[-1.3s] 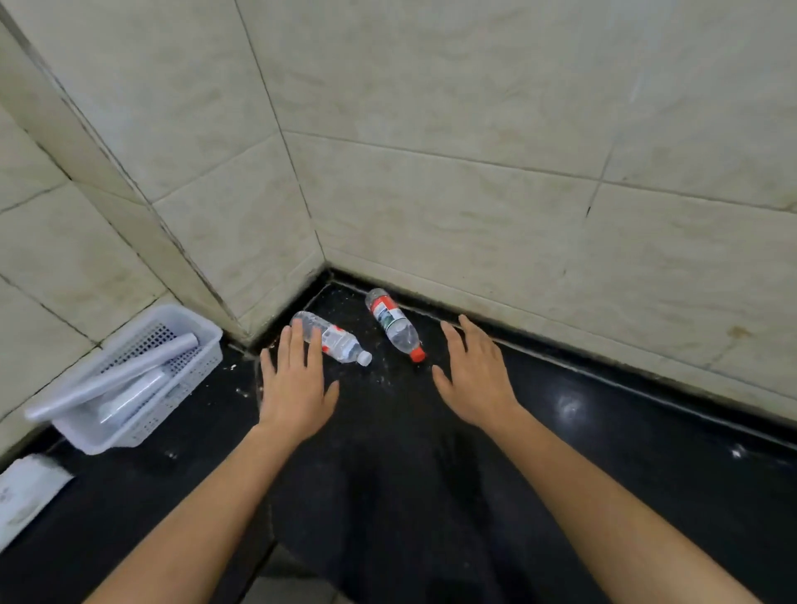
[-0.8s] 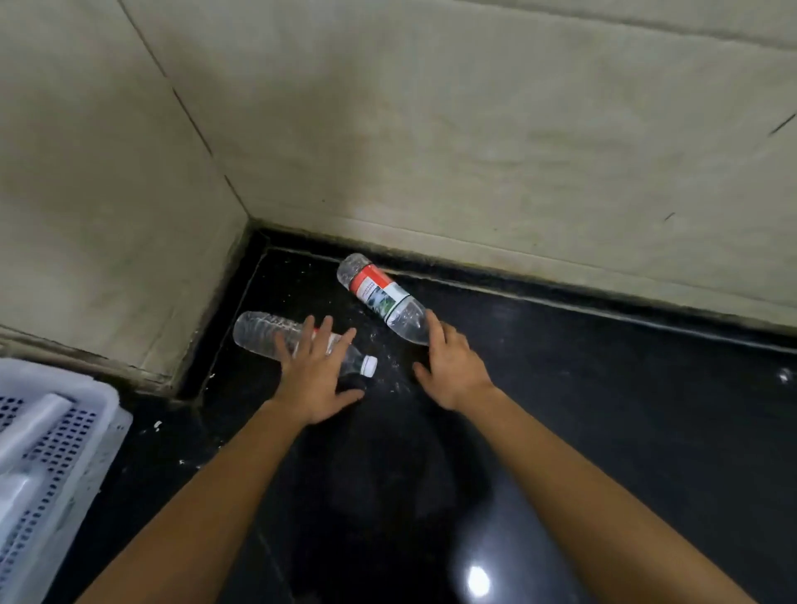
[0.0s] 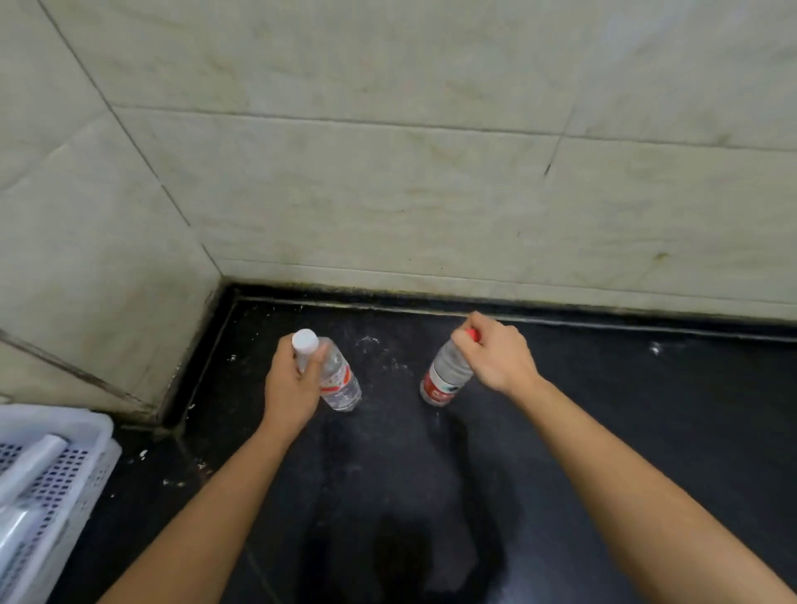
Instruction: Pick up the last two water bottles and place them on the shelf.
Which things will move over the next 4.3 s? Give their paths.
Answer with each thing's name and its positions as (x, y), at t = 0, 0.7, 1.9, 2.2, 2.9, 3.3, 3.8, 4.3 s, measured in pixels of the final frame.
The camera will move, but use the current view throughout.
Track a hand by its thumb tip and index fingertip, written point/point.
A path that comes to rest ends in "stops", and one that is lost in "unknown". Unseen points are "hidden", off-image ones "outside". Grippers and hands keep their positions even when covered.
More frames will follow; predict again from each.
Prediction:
white-capped water bottle: (331, 374) (462, 462) outside hidden hidden outside outside outside
red-capped water bottle: (450, 369) (550, 480) outside hidden hidden outside outside outside
left hand: (325, 349)/(314, 341) (483, 452)/(475, 432) outside unknown
right hand: (456, 333)/(466, 345) (545, 472)/(563, 444) outside unknown

